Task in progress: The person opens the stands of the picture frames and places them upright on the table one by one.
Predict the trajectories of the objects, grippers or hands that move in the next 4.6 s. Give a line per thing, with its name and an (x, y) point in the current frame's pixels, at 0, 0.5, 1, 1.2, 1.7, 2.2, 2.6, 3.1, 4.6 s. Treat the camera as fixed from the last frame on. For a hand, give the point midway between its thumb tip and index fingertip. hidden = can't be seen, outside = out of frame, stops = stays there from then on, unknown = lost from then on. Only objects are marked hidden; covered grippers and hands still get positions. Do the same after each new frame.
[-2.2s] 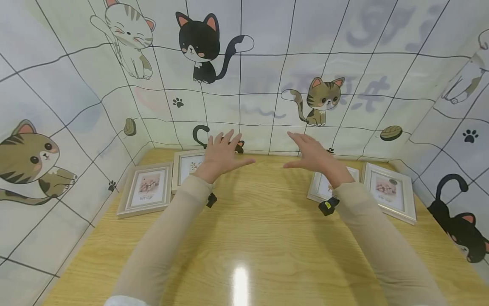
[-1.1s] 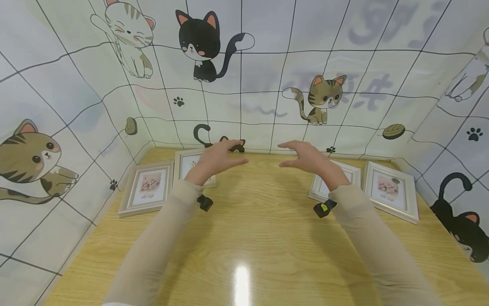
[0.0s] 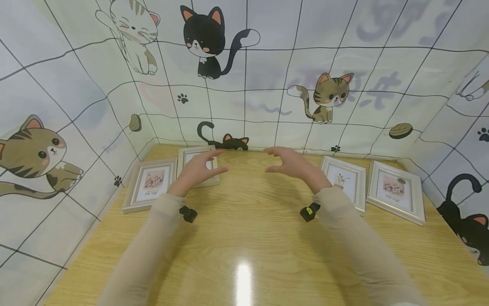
left hand: (228, 160) (219, 167) (210, 170) (207, 170) (201, 172) (196, 174) (194, 175) (194, 176) (190, 183)
right hand: (268, 160) (259, 162) (256, 163) (254, 164) (250, 168) (244, 173) (239, 175) (229, 177) (229, 177)

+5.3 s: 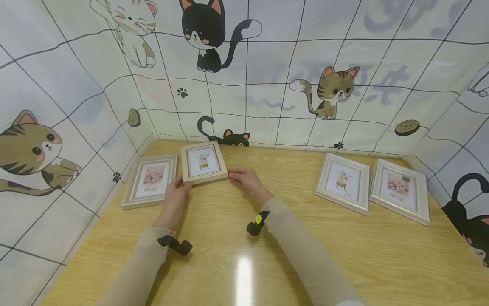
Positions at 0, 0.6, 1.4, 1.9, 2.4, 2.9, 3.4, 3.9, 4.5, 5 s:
light wooden picture frame with potted plant print: (204, 162) (205, 162) (207, 162) (207, 160) (208, 157) (213, 152) (220, 147) (230, 145) (244, 143) (257, 142)
left hand: (187, 180) (190, 181) (191, 179) (192, 177) (194, 177) (199, 174) (204, 172) (215, 171) (226, 167) (238, 167)
right hand: (232, 172) (233, 171) (233, 171) (234, 172) (236, 172) (241, 170) (250, 167) (258, 165) (270, 162) (281, 161)

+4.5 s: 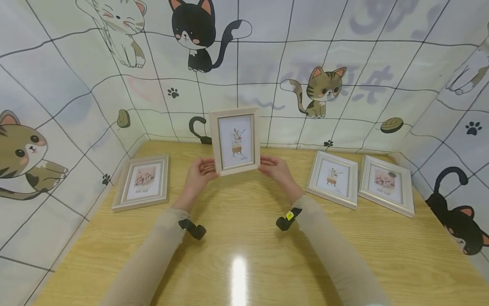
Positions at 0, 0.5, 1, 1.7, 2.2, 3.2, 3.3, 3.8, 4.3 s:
light wooden picture frame with potted plant print: (236, 142) (249, 141) (256, 140) (252, 142) (246, 143) (249, 148) (250, 148) (255, 150) (260, 150)
left hand: (219, 167) (231, 166) (241, 164) (238, 165) (232, 165) (235, 172) (237, 173) (244, 177) (251, 178)
right hand: (262, 161) (273, 160) (278, 158) (274, 158) (273, 157) (264, 146) (262, 145) (257, 144) (257, 145)

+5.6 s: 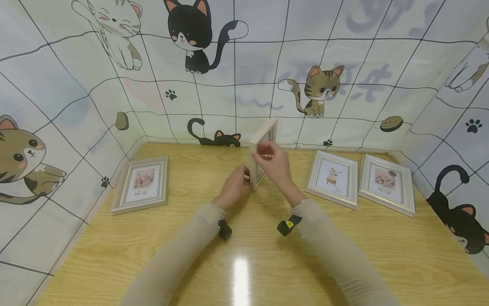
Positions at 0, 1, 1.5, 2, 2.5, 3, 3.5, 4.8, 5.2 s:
left hand: (254, 181) (250, 177) (255, 176) (259, 176) (261, 173) (264, 171) unknown
right hand: (258, 151) (270, 151) (272, 154) stops

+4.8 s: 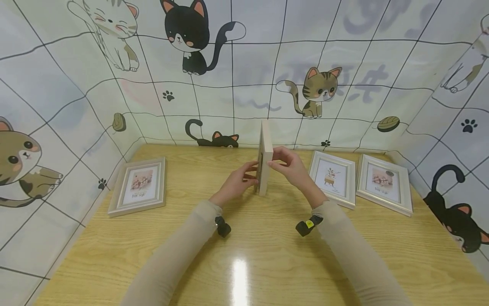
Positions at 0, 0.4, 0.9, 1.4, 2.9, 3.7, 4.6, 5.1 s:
left hand: (261, 170) (260, 169) (260, 169) (260, 169) (257, 168) (253, 166) stops

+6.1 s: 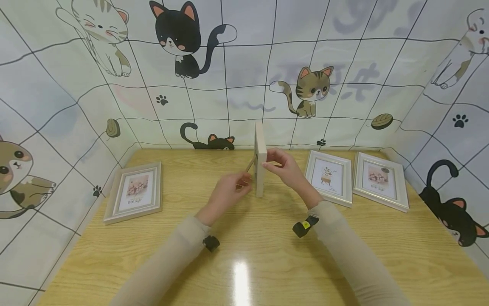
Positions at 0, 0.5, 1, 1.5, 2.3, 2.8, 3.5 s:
right hand: (265, 160) (266, 159) (265, 159) (265, 159) (264, 160) (274, 154) (271, 156)

